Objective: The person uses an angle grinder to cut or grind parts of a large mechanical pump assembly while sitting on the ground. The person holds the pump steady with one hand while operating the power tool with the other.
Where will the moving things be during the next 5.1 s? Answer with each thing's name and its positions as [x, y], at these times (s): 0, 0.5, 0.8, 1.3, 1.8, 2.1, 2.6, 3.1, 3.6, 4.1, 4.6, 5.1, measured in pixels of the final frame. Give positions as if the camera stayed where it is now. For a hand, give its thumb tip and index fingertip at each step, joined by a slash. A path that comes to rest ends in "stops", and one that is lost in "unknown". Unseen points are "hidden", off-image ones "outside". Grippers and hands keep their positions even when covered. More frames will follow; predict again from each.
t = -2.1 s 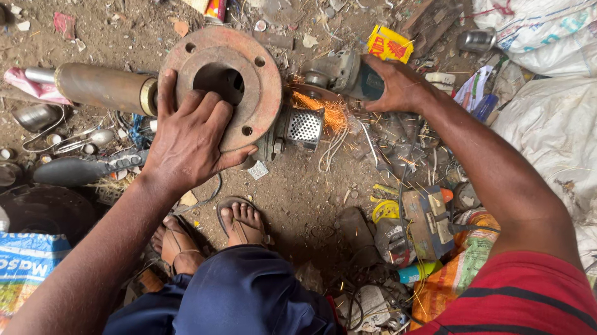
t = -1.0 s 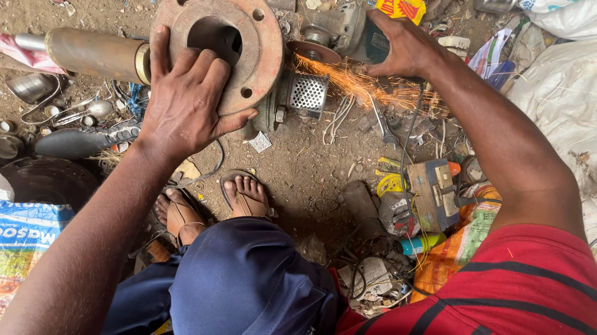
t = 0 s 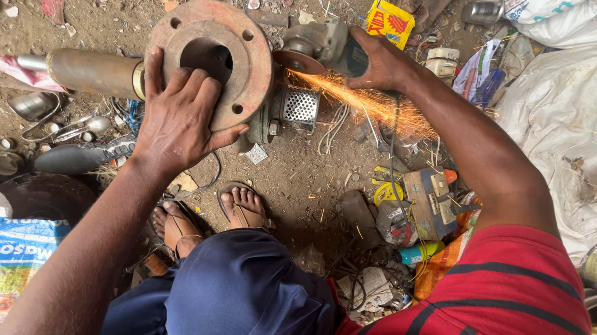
angle grinder: [333, 47] [335, 45] [341, 48] [338, 53] [337, 54] [331, 49] [333, 49] [337, 50] [321, 42] [334, 50] [340, 57] [338, 58]
flanged metal pump assembly: [205, 76] [205, 72] [207, 71] [204, 71] [206, 68] [208, 73] [207, 73] [203, 69] [200, 72] [201, 73] [202, 66] [203, 64]
left hand: [250, 129]/[212, 92] [249, 128]/[212, 91] [248, 124]/[212, 86] [244, 123]/[209, 84] [243, 122]/[210, 83] [246, 123]/[209, 85] [246, 123]/[208, 85] [244, 122]/[203, 88] [246, 123]/[203, 86] [247, 123]/[208, 83] [245, 122]/[204, 84] [245, 118]/[205, 82]
right hand: [349, 85]/[346, 35] [354, 85]/[354, 25] [360, 86]/[356, 29] [357, 90]/[354, 33] [356, 90]/[355, 35] [350, 84]/[349, 32] [352, 85]/[350, 39] [354, 86]/[354, 40] [341, 82]/[341, 27] [348, 85]/[345, 38] [356, 91]/[352, 48] [352, 89]/[351, 46]

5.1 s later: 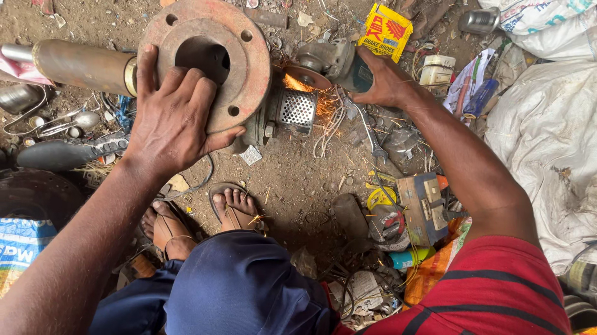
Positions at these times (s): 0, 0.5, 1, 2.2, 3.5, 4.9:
angle grinder: [340, 65] [339, 62] [338, 61] [332, 52] [403, 123] [347, 76]
flanged metal pump assembly: [201, 74] [201, 74] [200, 79] [200, 82] [200, 109] [223, 99]
left hand: [245, 131]/[203, 92] [244, 130]/[203, 92] [245, 135]/[203, 94] [246, 137]/[205, 92] [239, 133]/[203, 69] [244, 161]/[213, 123]
right hand: [354, 97]/[354, 53] [350, 98]/[350, 51] [348, 97]/[349, 44] [343, 93]/[349, 31] [386, 155]/[401, 124] [370, 113]/[366, 59]

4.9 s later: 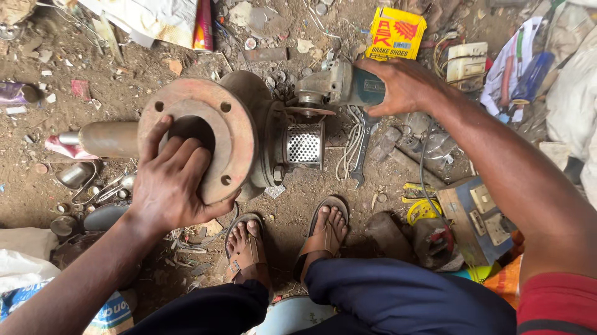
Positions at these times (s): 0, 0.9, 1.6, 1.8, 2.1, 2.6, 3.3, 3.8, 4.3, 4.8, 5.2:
angle grinder: [341, 85] [337, 88] [336, 88] [334, 89] [321, 85] [324, 85] [328, 87] [326, 85] [324, 80] [329, 85] [329, 82]
right hand: [373, 117]/[358, 63] [363, 120]/[352, 69] [361, 121]/[350, 68] [355, 123]/[349, 69] [345, 118]/[337, 61] [348, 122]/[343, 65] [352, 122]/[347, 67] [346, 122]/[342, 65] [346, 116]/[343, 60] [351, 120]/[348, 65] [351, 120]/[349, 63]

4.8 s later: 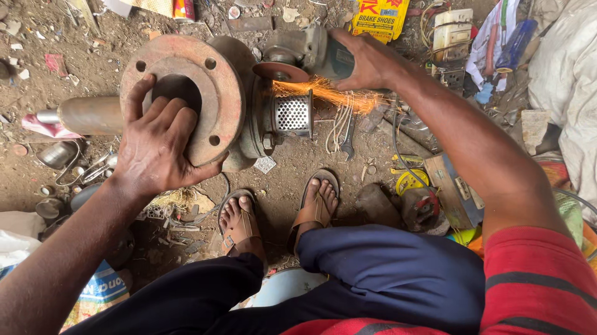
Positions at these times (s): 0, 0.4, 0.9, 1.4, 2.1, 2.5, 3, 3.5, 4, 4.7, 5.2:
angle grinder: [315, 52] [315, 50] [320, 54] [315, 54] [324, 65] [327, 60] [316, 55] [313, 54] [311, 56] [306, 54] [301, 46]
right hand: [339, 89]/[333, 30] [340, 90]/[335, 28] [345, 92]/[337, 31] [336, 92]/[333, 31] [352, 92]/[343, 46] [351, 92]/[344, 48] [339, 92]/[334, 34] [338, 92]/[332, 36] [335, 93]/[332, 35] [330, 92]/[328, 32] [329, 80]/[324, 23]

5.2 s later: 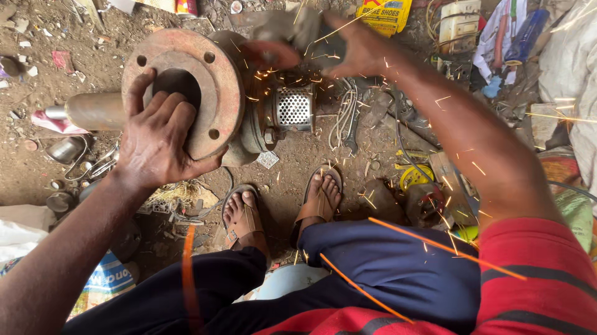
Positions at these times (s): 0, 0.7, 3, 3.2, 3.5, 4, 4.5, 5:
angle grinder: [304, 39] [324, 47] hidden [320, 54] [323, 51] [320, 55] [299, 56] [302, 51]
flanged metal pump assembly: [190, 102] [202, 83] [189, 114] [177, 104] [177, 95] [178, 101] [174, 112] [170, 109]
left hand: [225, 156]/[187, 122] [215, 150]/[178, 125] [206, 162]/[165, 109] [208, 170]/[177, 108] [219, 162]/[192, 100] [220, 167]/[192, 107] [219, 175]/[194, 106] [213, 181]/[187, 117]
right hand: [331, 74]/[327, 16] [355, 76]/[343, 28] unknown

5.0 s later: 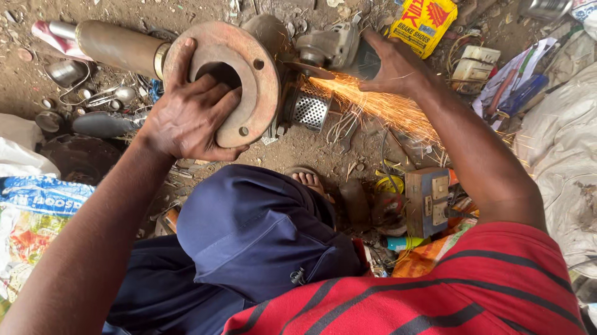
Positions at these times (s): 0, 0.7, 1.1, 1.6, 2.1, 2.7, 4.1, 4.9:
angle grinder: [343, 51] [349, 55] [346, 52] [349, 53] [349, 52] [359, 59] [348, 61] [346, 62]
right hand: [364, 88]/[367, 32] [366, 89]/[367, 34] [361, 89]/[367, 30] [361, 90]/[363, 39] [361, 90]/[365, 40] [375, 93]/[376, 47] [357, 96]/[365, 43] [350, 95]/[361, 49]

